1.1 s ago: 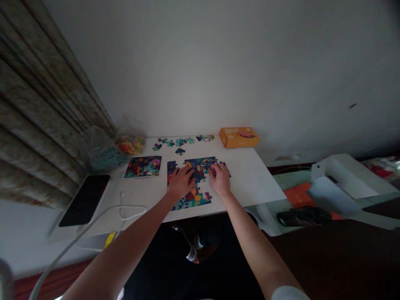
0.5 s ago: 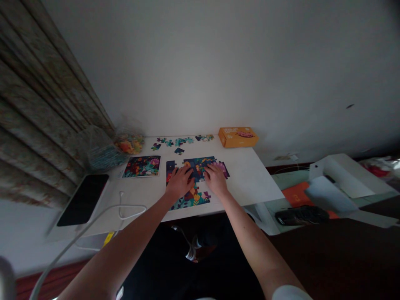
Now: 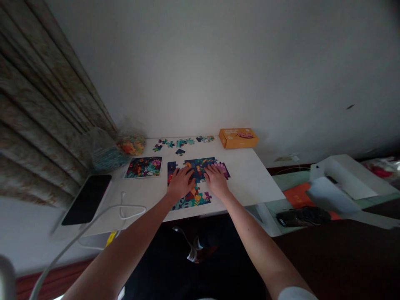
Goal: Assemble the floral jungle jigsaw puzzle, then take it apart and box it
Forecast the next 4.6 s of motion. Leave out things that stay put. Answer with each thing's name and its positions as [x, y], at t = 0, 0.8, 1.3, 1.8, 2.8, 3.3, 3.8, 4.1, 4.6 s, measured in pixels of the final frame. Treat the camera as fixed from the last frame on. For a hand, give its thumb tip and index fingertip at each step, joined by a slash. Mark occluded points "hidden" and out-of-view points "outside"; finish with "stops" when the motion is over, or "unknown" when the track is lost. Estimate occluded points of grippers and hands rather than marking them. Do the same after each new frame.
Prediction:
dark navy puzzle piece: [180, 152] [180, 152] [180, 152] [182, 151] [218, 171] [224, 171] [225, 170] [221, 158] [219, 160]
left hand: [193, 179]/[195, 172] [207, 178]/[208, 169] [214, 178]/[213, 168] [190, 159]/[188, 152] [212, 175]/[216, 167] [217, 180]/[219, 169] [210, 181]/[207, 170] stops
right hand: [205, 173]/[203, 168] [217, 173]/[216, 168] [217, 173]/[216, 168] [216, 173]/[216, 168] [222, 170]/[221, 165] [227, 168]/[225, 167] [227, 167]/[226, 165] [222, 157]/[221, 156] [222, 156]/[221, 155]

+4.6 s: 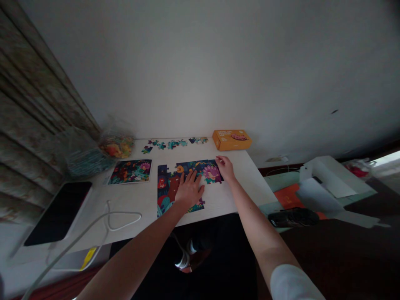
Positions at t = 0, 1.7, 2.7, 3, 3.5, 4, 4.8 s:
white and purple puzzle piece: [153, 143] [153, 143] [153, 143] [153, 143] [202, 165] [210, 165] [220, 163]
left hand: [202, 185]/[201, 176] [157, 153]/[154, 147] unknown
right hand: [216, 159]/[215, 158] [209, 172]/[208, 166] [210, 172]/[209, 166] [210, 172]/[209, 166] [210, 173]/[211, 163] [211, 174]/[209, 165] [217, 168]/[219, 161]

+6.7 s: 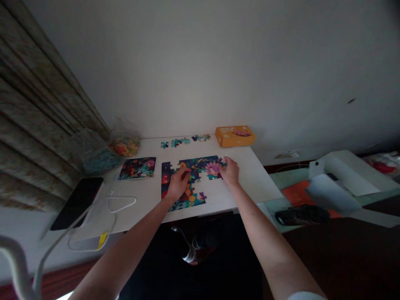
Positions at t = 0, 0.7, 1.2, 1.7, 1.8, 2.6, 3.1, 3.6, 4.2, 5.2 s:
white and purple puzzle piece: [223, 162] [228, 159] [213, 191] [211, 192] [210, 192] [210, 194] stops
purple and green puzzle piece: [188, 173] [190, 175] [189, 174] [188, 175] [188, 175] [192, 177] [203, 182] [219, 185] [217, 185] [217, 193]
left hand: [188, 173]/[191, 172] [189, 175]/[194, 173] [191, 176]/[194, 171] [191, 176]/[193, 172] [191, 176]/[193, 172] [193, 181]/[197, 172] [198, 187]/[205, 180] [197, 186]/[203, 178] [196, 185]/[202, 178] [201, 189]/[200, 185]
right hand: [219, 164]/[223, 157] [224, 161]/[224, 159] [209, 194]/[210, 190] [208, 194]/[209, 191] [208, 194]/[208, 191] [212, 193]/[208, 189] [204, 182]/[203, 177] [220, 183]/[221, 177] [218, 186]/[218, 177] [218, 192]/[217, 186]

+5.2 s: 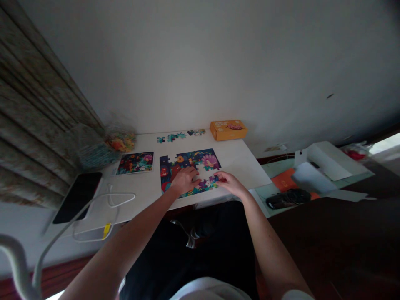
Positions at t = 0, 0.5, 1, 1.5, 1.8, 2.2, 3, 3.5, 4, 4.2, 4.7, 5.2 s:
purple and green puzzle piece: [214, 181] [221, 173] [220, 174] [218, 173] [218, 174] [220, 171] stops
teal leaf puzzle piece: [161, 139] [161, 139] [161, 139] [161, 139] [161, 139] [161, 139] [161, 139] [161, 140] [168, 143] [181, 148] [211, 173] [214, 175]
left hand: [199, 179]/[198, 176] [198, 179]/[198, 176] [198, 178]/[198, 176] [198, 178]/[198, 176] [198, 178]/[198, 176] [197, 177]/[198, 176] [166, 148]/[164, 142] [162, 145]/[160, 137] [167, 143]/[164, 145] [179, 151]/[177, 153] [211, 176]/[207, 180] [216, 179]/[212, 183]
right hand: [215, 182]/[213, 176] [221, 173]/[220, 167] [220, 174]/[217, 171] [217, 178]/[215, 173] [217, 178]/[215, 173] [225, 166]/[219, 163] [218, 170]/[214, 166] [217, 170]/[215, 166] [218, 169]/[216, 166] [220, 168]/[218, 166] [224, 165]/[222, 167] [216, 177]/[216, 174]

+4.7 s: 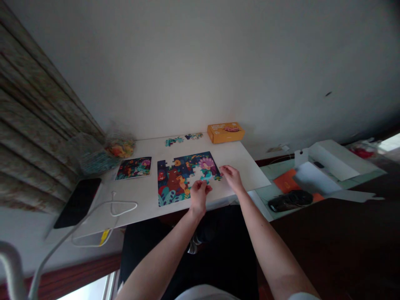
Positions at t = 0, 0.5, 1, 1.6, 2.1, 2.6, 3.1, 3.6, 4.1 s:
left hand: [207, 179]/[203, 184] [211, 182]/[209, 186] [192, 184]/[192, 177] [190, 184]/[191, 177] [190, 183]/[190, 177] [189, 184]/[191, 177] [181, 170]/[184, 168] [171, 146]/[166, 138] unknown
right hand: [220, 168]/[219, 170] [212, 180]/[212, 177] [205, 173]/[204, 170] [199, 172]/[197, 168] [194, 179]/[194, 176] [194, 178]/[193, 173] [216, 166]/[216, 163] stops

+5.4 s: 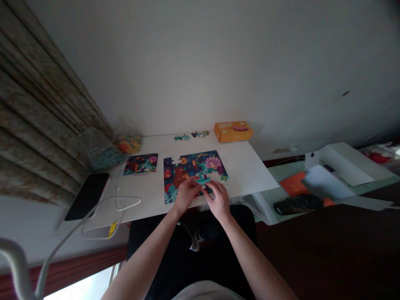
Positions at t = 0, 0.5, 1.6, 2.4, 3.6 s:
turquoise patterned puzzle piece: [203, 180] [215, 181] [219, 176] [220, 177] hidden
left hand: [202, 186]/[200, 179] [200, 186]/[202, 179] [215, 181]/[219, 176] [220, 183]/[221, 176] [183, 194]/[184, 181]
right hand: [204, 190]/[204, 184] [213, 182]/[214, 180] [224, 178]/[219, 172] [224, 179]/[219, 172] [186, 149]/[187, 143]

